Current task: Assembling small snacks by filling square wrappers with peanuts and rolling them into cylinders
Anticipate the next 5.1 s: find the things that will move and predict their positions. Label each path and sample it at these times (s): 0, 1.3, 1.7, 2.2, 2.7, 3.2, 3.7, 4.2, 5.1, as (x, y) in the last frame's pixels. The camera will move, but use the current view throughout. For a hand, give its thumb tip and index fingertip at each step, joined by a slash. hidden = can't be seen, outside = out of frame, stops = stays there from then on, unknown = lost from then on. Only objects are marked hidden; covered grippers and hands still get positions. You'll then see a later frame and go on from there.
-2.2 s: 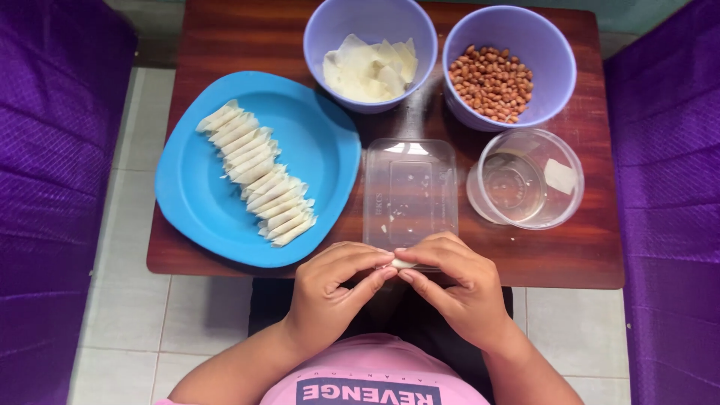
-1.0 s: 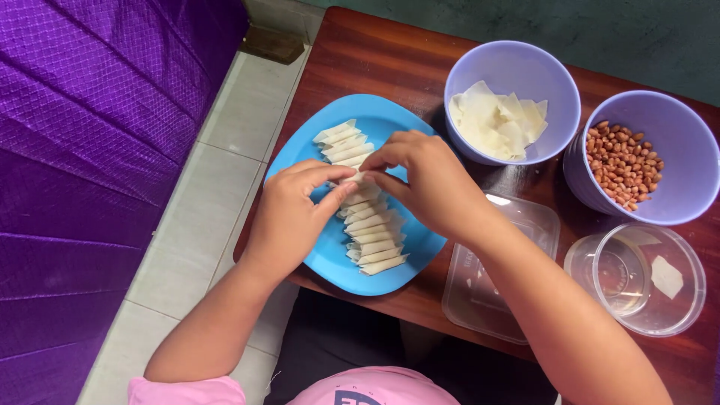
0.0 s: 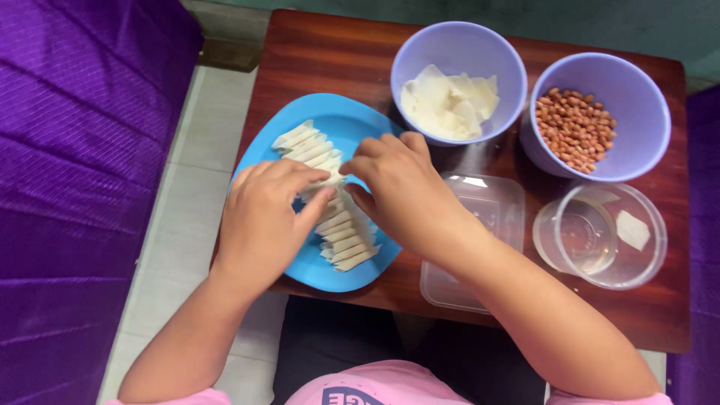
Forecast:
square white wrapper: hidden hidden hidden (444, 85) (454, 73) (475, 116) (503, 246) (474, 264) (471, 249)
left hand: (327, 191)/(327, 180) (414, 92)/(426, 98) (429, 73)/(446, 53) (441, 84)/(442, 75) (457, 83)/(464, 49) (476, 129)/(486, 117) (505, 262)/(519, 257) (475, 282)/(492, 253) (476, 291)/(479, 272)
right hand: (354, 194)/(356, 183) (466, 91)/(451, 96) (456, 99)/(456, 92) (458, 93)/(472, 83) (470, 92)/(466, 67) (504, 140)/(500, 127) (535, 267)/(533, 256) (521, 304)/(509, 274) (491, 298)/(486, 276)

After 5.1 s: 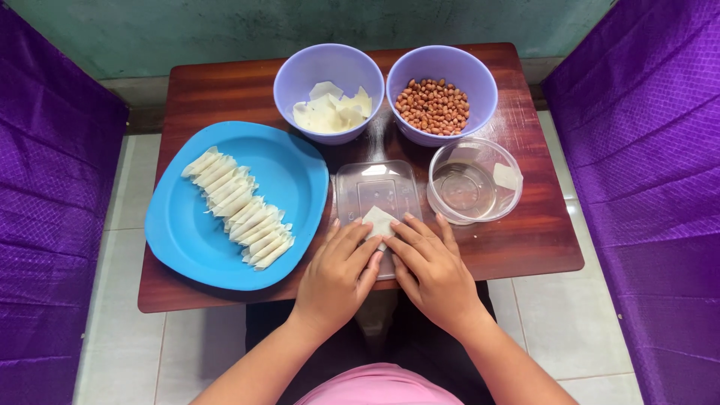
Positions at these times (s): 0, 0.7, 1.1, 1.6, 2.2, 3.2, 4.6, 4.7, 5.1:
left hand: (382, 255)/(380, 239) (399, 100)/(414, 90) (425, 112)/(423, 108) (420, 115)/(420, 96) (403, 84)/(413, 90) (410, 97)/(416, 105) (437, 105)/(413, 104) (423, 144)/(398, 145) (377, 260)/(381, 238)
right hand: (395, 257)/(384, 239) (464, 119)/(452, 89) (471, 114)/(444, 96) (447, 117)/(436, 89) (464, 99)/(449, 92) (446, 110)/(431, 107) (440, 105)/(444, 95) (431, 134)/(437, 122) (392, 251)/(389, 240)

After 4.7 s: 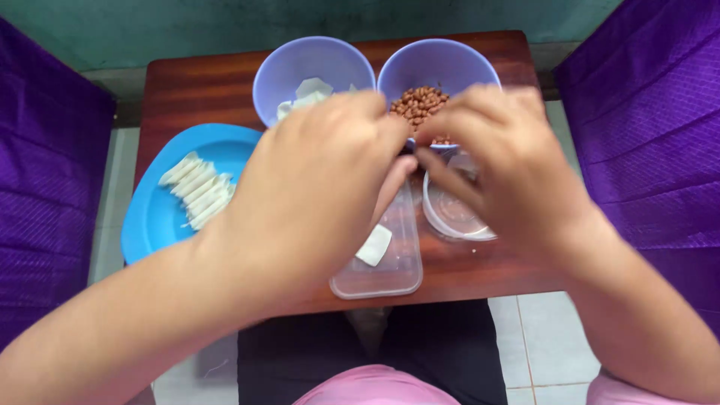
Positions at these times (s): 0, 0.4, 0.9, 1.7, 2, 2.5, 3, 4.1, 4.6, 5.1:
square white wrapper: (375, 244) (368, 237) (369, 230) (371, 235) (368, 233) (368, 237) stops
left hand: (408, 163)/(379, 164) (362, 280)/(368, 255) (363, 249)/(369, 231) (363, 257)/(371, 239) (368, 260)/(372, 238) (362, 255)/(370, 236) (364, 259)/(371, 242) (364, 259)/(367, 254) (364, 257)/(364, 254) (364, 257)/(361, 249)
right hand: (418, 151)/(424, 137) (379, 268)/(376, 257) (371, 255)/(369, 249) (373, 265)/(365, 249) (377, 256)/(369, 250) (375, 259)/(366, 249) (376, 257)/(372, 252) stops

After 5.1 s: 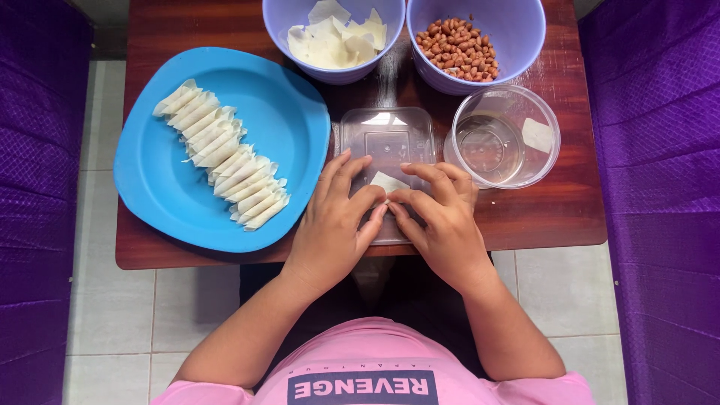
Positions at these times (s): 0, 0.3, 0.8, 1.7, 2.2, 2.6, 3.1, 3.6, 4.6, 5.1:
right hand: (392, 204)/(393, 198) (394, 206)/(390, 201) (392, 202)/(390, 198) (391, 200)/(389, 196) (391, 201)/(388, 194) (390, 197)/(388, 191) (392, 199)/(389, 181) (390, 195)/(390, 189) stops

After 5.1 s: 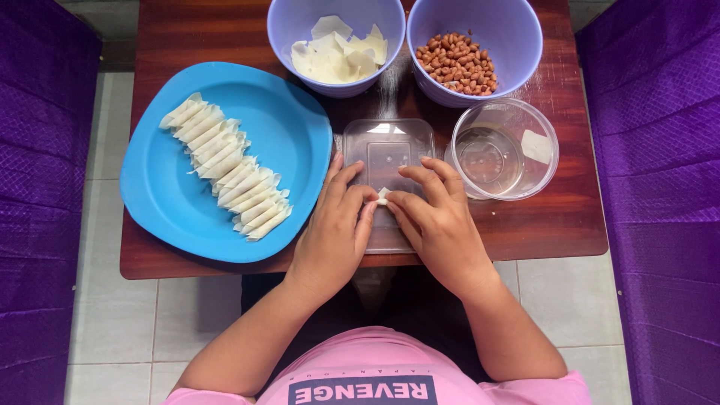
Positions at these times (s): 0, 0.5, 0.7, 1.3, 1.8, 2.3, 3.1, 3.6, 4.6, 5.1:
square white wrapper: (382, 198) (383, 206) (382, 205) (382, 204) (386, 205) (392, 211) stops
left hand: (375, 205)/(374, 199) (386, 215)/(378, 204) (383, 213)/(377, 204) (382, 211)/(381, 199) (384, 217)/(385, 207) (388, 217)/(387, 211) (385, 220)/(383, 218) stops
right hand: (390, 203)/(389, 198) (392, 218)/(388, 203) (394, 214)/(388, 206) (391, 210)/(388, 204) (393, 218)/(389, 211) (436, 233)/(435, 214) (470, 194)/(487, 197) (470, 192)/(475, 175) (482, 194)/(482, 181) (474, 193)/(501, 199)

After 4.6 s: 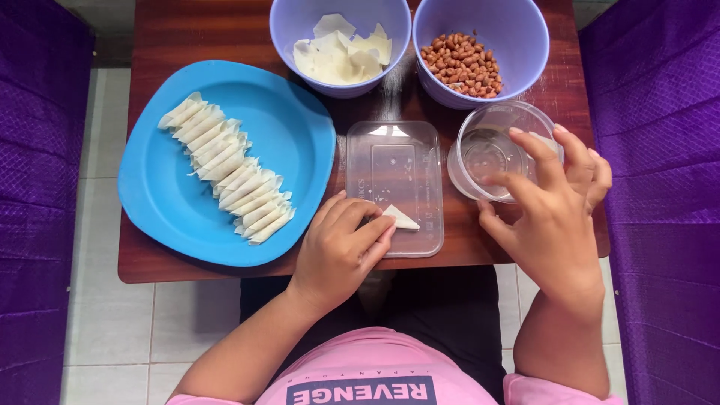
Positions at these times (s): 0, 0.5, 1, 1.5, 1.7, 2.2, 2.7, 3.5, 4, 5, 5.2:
right hand: (488, 199)/(489, 186) (480, 197)/(507, 204) (424, 229)/(405, 212) (412, 220)/(389, 210) (417, 220)/(395, 213) (401, 229)/(400, 218) (401, 221)/(405, 216) (400, 213)/(397, 208) (399, 217)/(399, 207) (401, 229)/(395, 215) (403, 230)/(401, 222)

